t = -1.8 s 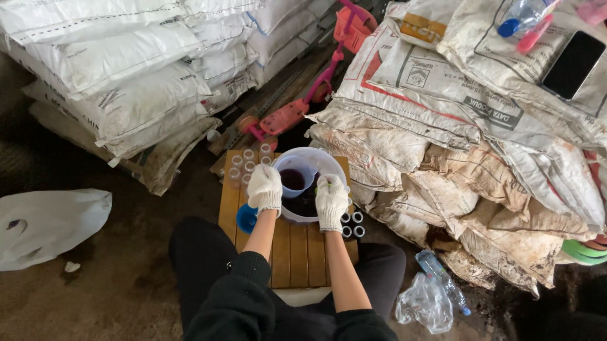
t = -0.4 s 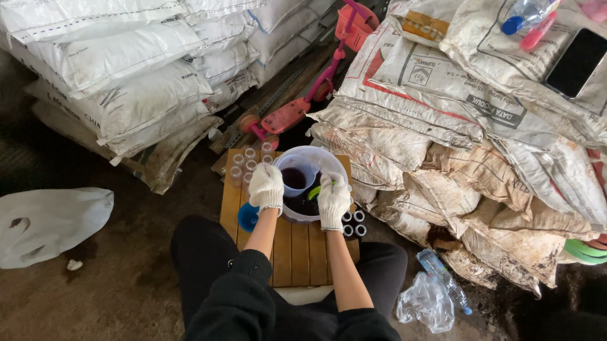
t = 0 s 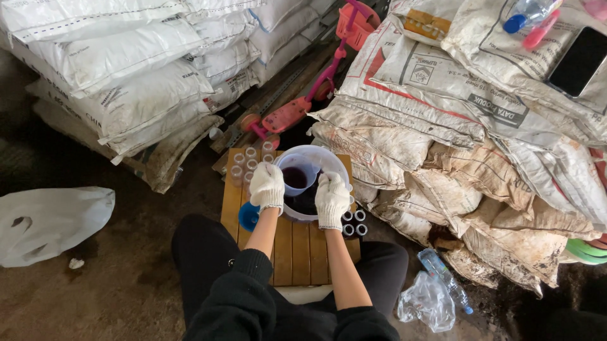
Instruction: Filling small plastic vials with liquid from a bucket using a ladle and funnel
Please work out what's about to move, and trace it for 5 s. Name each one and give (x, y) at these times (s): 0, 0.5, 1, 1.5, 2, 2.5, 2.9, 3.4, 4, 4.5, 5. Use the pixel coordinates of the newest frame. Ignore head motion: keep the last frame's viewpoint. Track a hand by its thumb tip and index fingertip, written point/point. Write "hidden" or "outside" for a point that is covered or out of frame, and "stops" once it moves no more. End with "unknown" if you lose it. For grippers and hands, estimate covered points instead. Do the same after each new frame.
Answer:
green plastic ladle: (316, 189) (318, 186) (321, 182) (320, 182) (321, 181) (320, 184) (315, 189) (318, 188) (327, 182) (318, 195) (321, 193)

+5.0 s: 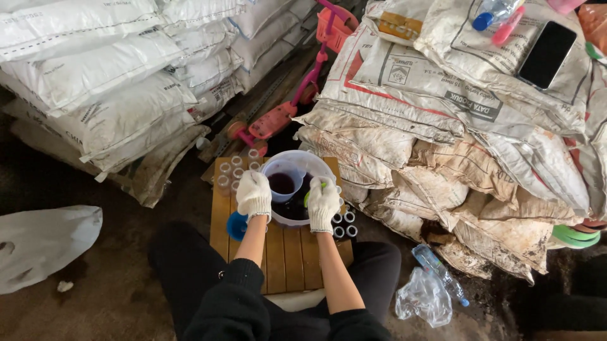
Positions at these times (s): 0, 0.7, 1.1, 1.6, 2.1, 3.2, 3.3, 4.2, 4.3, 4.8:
green plastic ladle: (308, 196) (315, 190) (317, 195) (333, 199) (323, 175) (313, 181) (311, 186) (330, 175) (332, 169) (321, 166)
right hand: (316, 181)/(315, 182) (322, 182)/(318, 183) (335, 183)/(333, 182) (371, 193)/(369, 193) (362, 183)/(362, 192) (312, 193)/(318, 185) (311, 199)/(314, 191) (361, 192)/(360, 190) (364, 194)/(362, 189) (343, 190)/(346, 186)

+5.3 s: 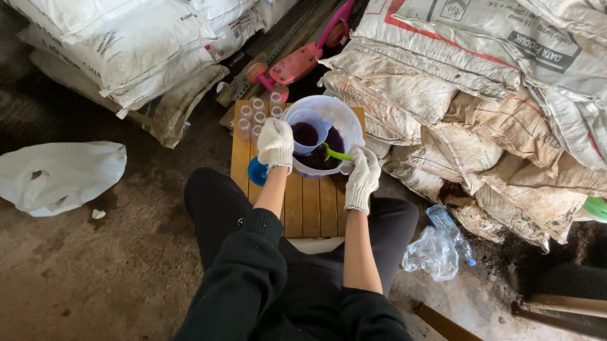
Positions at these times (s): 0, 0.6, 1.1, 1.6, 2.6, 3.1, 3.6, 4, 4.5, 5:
green plastic ladle: (336, 154) (351, 155) (353, 141) (344, 131) (353, 101) (344, 136) (344, 147) (346, 144) (339, 150) (336, 157)
translucent blue measuring cup: (305, 131) (304, 133) (303, 134) (302, 135) (304, 132) (315, 137) (317, 140) (311, 138) stops
right hand: (356, 149)/(358, 146) (395, 148)/(395, 150) (402, 142)/(402, 149) (392, 142)/(391, 152) (389, 145)/(391, 144) (365, 146)/(372, 143) (347, 147)/(348, 140) (340, 145)/(343, 141) (349, 142)/(348, 144) (347, 140)/(353, 141)

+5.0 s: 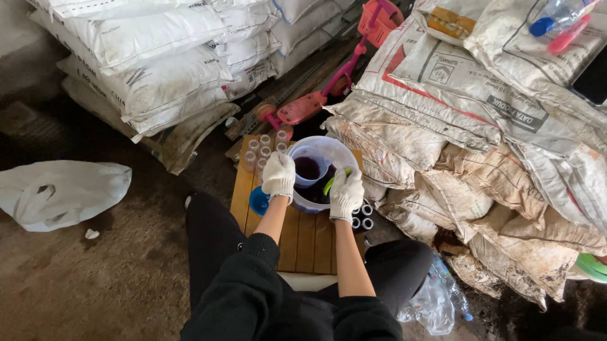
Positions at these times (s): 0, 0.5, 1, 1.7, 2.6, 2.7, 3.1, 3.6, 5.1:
green plastic ladle: (330, 184) (346, 171) (335, 178) (333, 180) (334, 181) (332, 180) (348, 187) (346, 164) (328, 234)
translucent blue measuring cup: (308, 166) (308, 164) (309, 165) (308, 165) (311, 165) (308, 161) (308, 160) (305, 164) (314, 235)
left hand: (283, 154)/(285, 163) (284, 153)/(284, 162) (284, 154)/(285, 162) (292, 149)/(283, 158) (298, 151)/(285, 154) (294, 150)/(284, 153) (295, 152)/(280, 156) (295, 149)/(282, 161) (299, 220)/(288, 230)
right hand: (342, 168)/(347, 170) (343, 169)/(348, 167) (344, 168)/(351, 169) (347, 169)/(351, 169) (356, 171)/(358, 171) (362, 172)/(363, 173) (387, 184)/(390, 184) (383, 173)/(387, 173) (341, 226)/(340, 215)

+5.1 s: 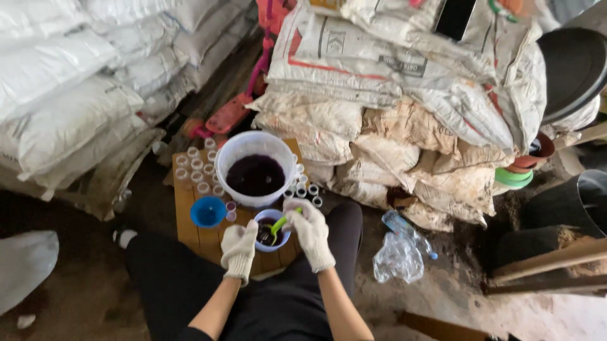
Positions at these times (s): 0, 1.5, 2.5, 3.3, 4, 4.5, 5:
green plastic ladle: (279, 224) (270, 222) (264, 222) (276, 220) (274, 214) (267, 218) (274, 217)
translucent blue measuring cup: (269, 231) (256, 223) (251, 230) stops
blue plastic funnel: (208, 211) (208, 211) (208, 209) (205, 205) (234, 212) (238, 206) (237, 202)
left hand: (253, 221)/(247, 235) (244, 234)/(245, 229) (218, 228)/(196, 213) (228, 214)/(220, 212) (242, 220)/(241, 219) (248, 218)/(239, 208) (247, 221)/(237, 211)
right hand: (289, 213)/(285, 204) (272, 218)/(269, 213) (271, 220)/(269, 214) (294, 207)/(299, 205) (291, 206)/(293, 208) (270, 220)/(269, 216) (299, 200)/(304, 199)

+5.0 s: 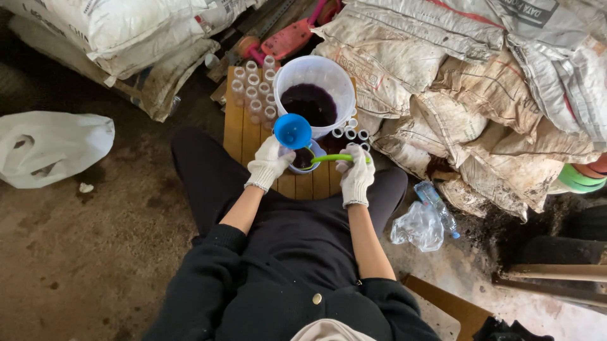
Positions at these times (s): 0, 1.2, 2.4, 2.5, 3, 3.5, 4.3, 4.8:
green plastic ladle: (321, 158) (311, 171) (325, 157) (323, 156) (315, 163) (324, 167) (337, 136) (317, 132)
blue plastic funnel: (292, 131) (288, 142) (286, 139) (286, 138) (286, 137) (288, 137) (289, 139) (289, 143)
right hand: (351, 147)/(355, 148) (323, 170)/(323, 164) (353, 168)/(359, 170) (349, 168)/(357, 171) (333, 166)/(334, 163) (364, 159)/(368, 160) (401, 139)/(396, 141) (373, 139)/(360, 134)

